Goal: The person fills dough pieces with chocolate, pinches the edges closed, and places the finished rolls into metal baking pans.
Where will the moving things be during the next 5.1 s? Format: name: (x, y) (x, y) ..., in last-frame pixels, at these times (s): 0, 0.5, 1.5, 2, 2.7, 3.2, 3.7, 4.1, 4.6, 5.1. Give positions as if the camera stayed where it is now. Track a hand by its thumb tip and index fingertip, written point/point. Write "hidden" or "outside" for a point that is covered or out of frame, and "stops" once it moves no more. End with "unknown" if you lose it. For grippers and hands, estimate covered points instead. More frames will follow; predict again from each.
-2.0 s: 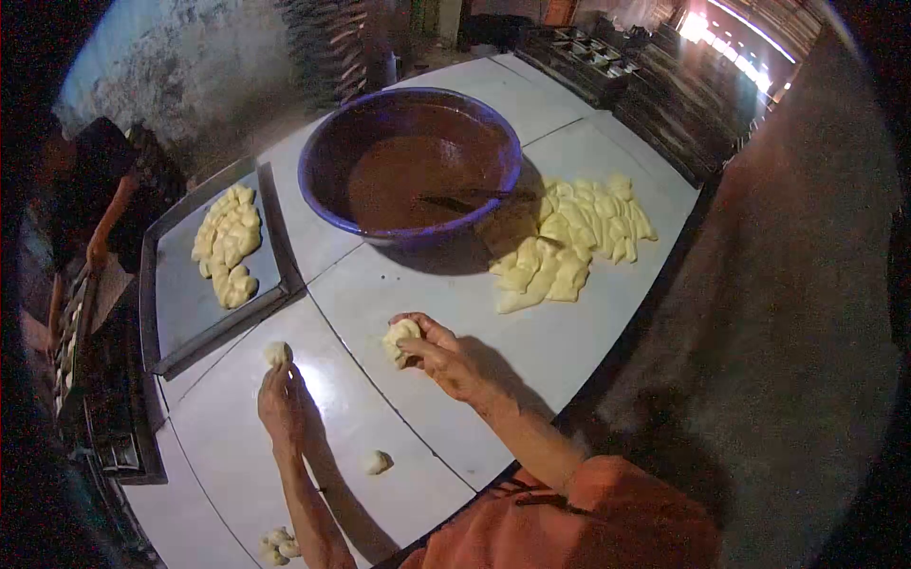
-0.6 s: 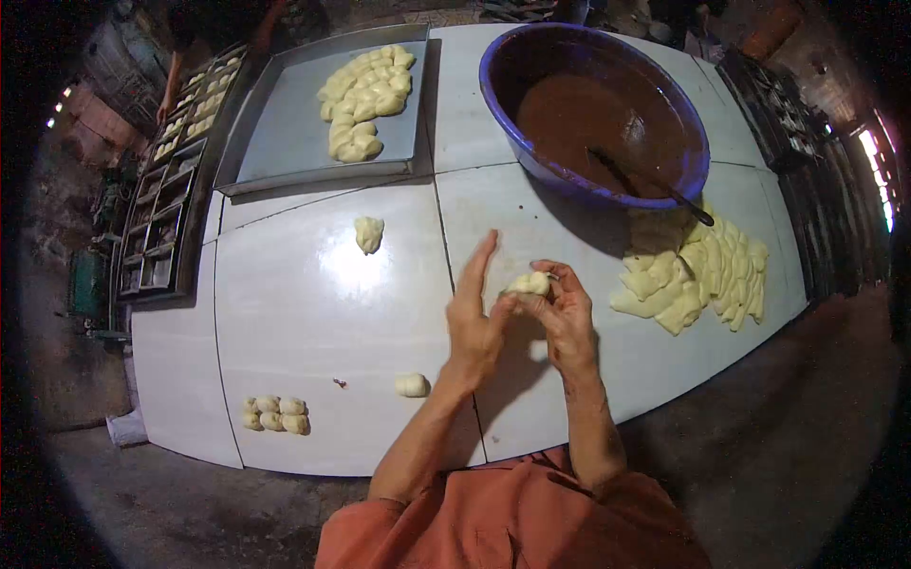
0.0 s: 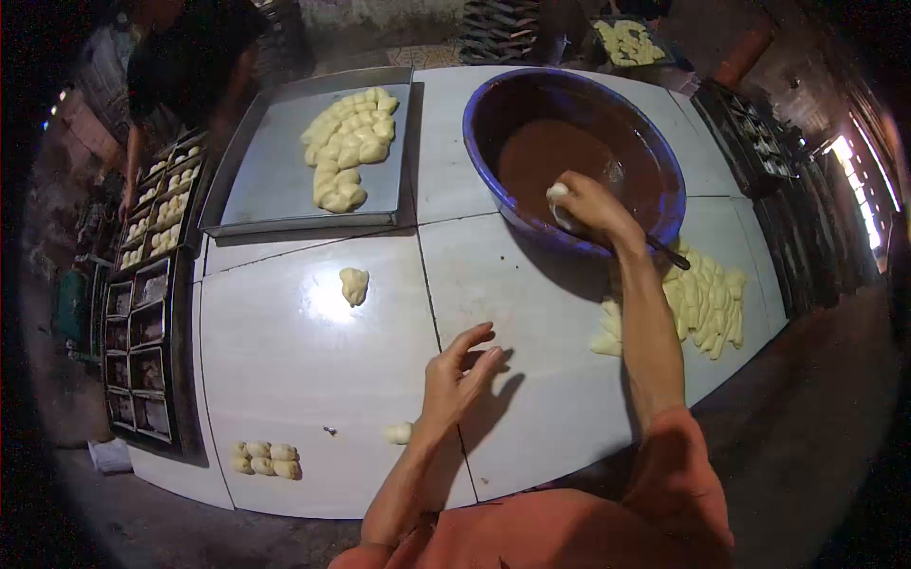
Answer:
chocolate-filled dough piece: (562, 205) (561, 196) (405, 362) (399, 366) (387, 404) (378, 405) (370, 405) stops
pair of dough rolls: (241, 457) (241, 457) (241, 457) (241, 457) (241, 457) (241, 457) (239, 443) (240, 446) (122, 346) (136, 307)
cluster of four dough rolls: (275, 459) (275, 459) (275, 459) (275, 459) (275, 459) (275, 459) (264, 443) (263, 443) (144, 339) (134, 309)
left hand: (500, 348)/(489, 322) (501, 313)/(499, 296) (379, 336)/(390, 329) (381, 363)/(390, 350) (339, 381)/(338, 363) (274, 476)/(250, 447) (230, 460)/(220, 415) (229, 449)/(228, 423) (122, 356)/(118, 331) (137, 315)/(138, 292)
right hand: (554, 188)/(556, 181) (548, 175)/(544, 178) (392, 348)/(391, 345) (384, 368)/(392, 353) (388, 404)/(389, 392) (338, 427)/(336, 390) (249, 464)/(241, 420) (249, 451)/(239, 424) (130, 353)/(137, 325) (133, 315)/(135, 298)

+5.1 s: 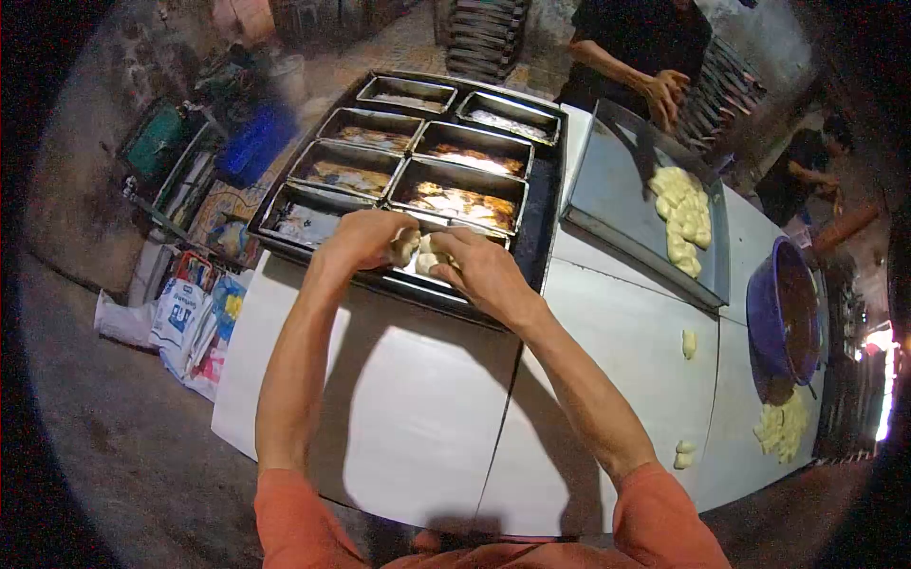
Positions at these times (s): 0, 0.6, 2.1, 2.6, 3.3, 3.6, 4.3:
pale lump of dough: (689, 343) (689, 343) (734, 422) (763, 337) (788, 358) (750, 396) (726, 411)
pair of dough rolls: (404, 246) (438, 254) (486, 270) stops
cluster of four dough rolls: (430, 257) (477, 270) stops
left hand: (397, 258)/(412, 223) (421, 253)/(436, 231) (778, 430)/(772, 391) (756, 412)/(748, 396) (788, 388)/(779, 385) (762, 395)/(758, 395) (752, 398)/(741, 395)
right hand: (431, 267)/(442, 242) (612, 286)/(620, 273) (772, 423)/(765, 412) (779, 337)/(777, 335) (814, 347)/(809, 346) (780, 391)/(776, 383) (740, 418)/(740, 408)

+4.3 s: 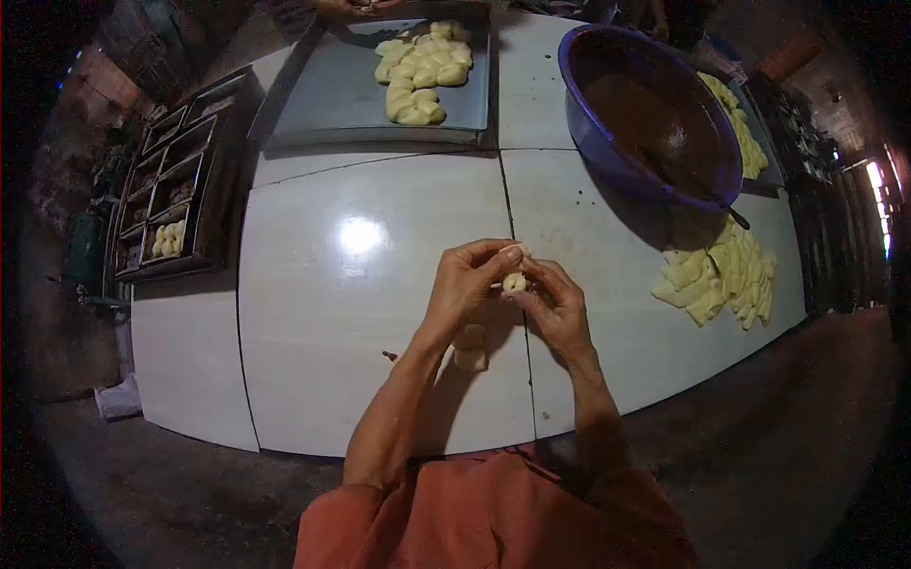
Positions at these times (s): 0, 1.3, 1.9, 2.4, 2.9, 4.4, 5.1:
chocolate-filled dough piece: (470, 339) (473, 339) (365, 295) stops
pale lump of dough: (514, 275) (498, 348) (418, 298) stops
small dough roll: (470, 360) (472, 353) (370, 314) stops
soft dough piece: hidden hidden hidden (718, 307) (732, 370) (627, 160) (551, 227)
left hand: (519, 245)/(517, 245) (464, 358)/(468, 328) (422, 320)/(434, 247) (624, 355)/(641, 316) (654, 361)/(666, 326) (562, 262)/(554, 247) (523, 222)/(533, 221)
right hand: (522, 282)/(517, 266) (497, 357)/(499, 338) (609, 296)/(615, 291) (720, 306)/(728, 302) (740, 367)/(743, 361) (623, 149)/(625, 149) (578, 211)/(567, 195)

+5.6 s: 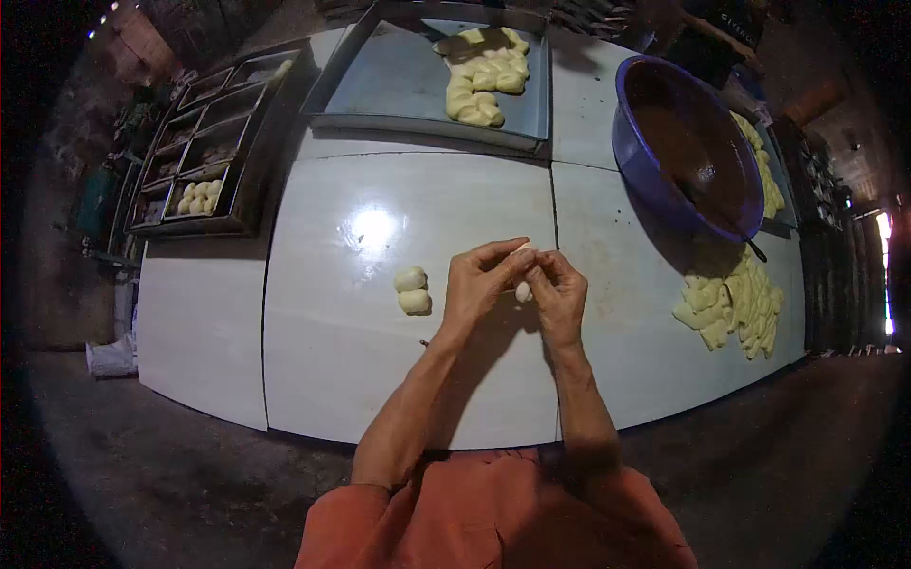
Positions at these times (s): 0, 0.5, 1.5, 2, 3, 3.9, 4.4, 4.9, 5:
chocolate-filled dough piece: (410, 279) (410, 279) (419, 279) hidden hidden hidden hidden (457, 289) (457, 289)
pale lump of dough: hidden hidden (456, 294) (457, 288) (408, 285) hidden hidden (473, 307) (473, 307)
small dough roll: (414, 302) (414, 302) (418, 296) (405, 292) (377, 285) hidden hidden (454, 309) (454, 309)
soft dough piece: (524, 277) (502, 274) (446, 276) (470, 256) (411, 266) hidden hidden (475, 285) (475, 285)
stretchy dough piece: hidden hidden hidden hidden hidden (753, 347) (751, 354) (735, 384) (734, 384)
left hand: (524, 249)/(520, 238) (498, 267)/(501, 253) (417, 302)/(413, 262) (459, 294)/(425, 227) (381, 294)/(383, 257) (493, 292)/(514, 251) (514, 295)/(532, 260) (579, 351)/(589, 311) (595, 365)/(606, 325)
right hand: (523, 265)/(520, 255) (504, 272)/(514, 253) (454, 294)/(452, 261) (472, 254)/(469, 246) (410, 296)/(408, 263) (757, 344)/(756, 352) (754, 345)/(755, 352) (738, 383)/(739, 386) (737, 381)/(739, 384)

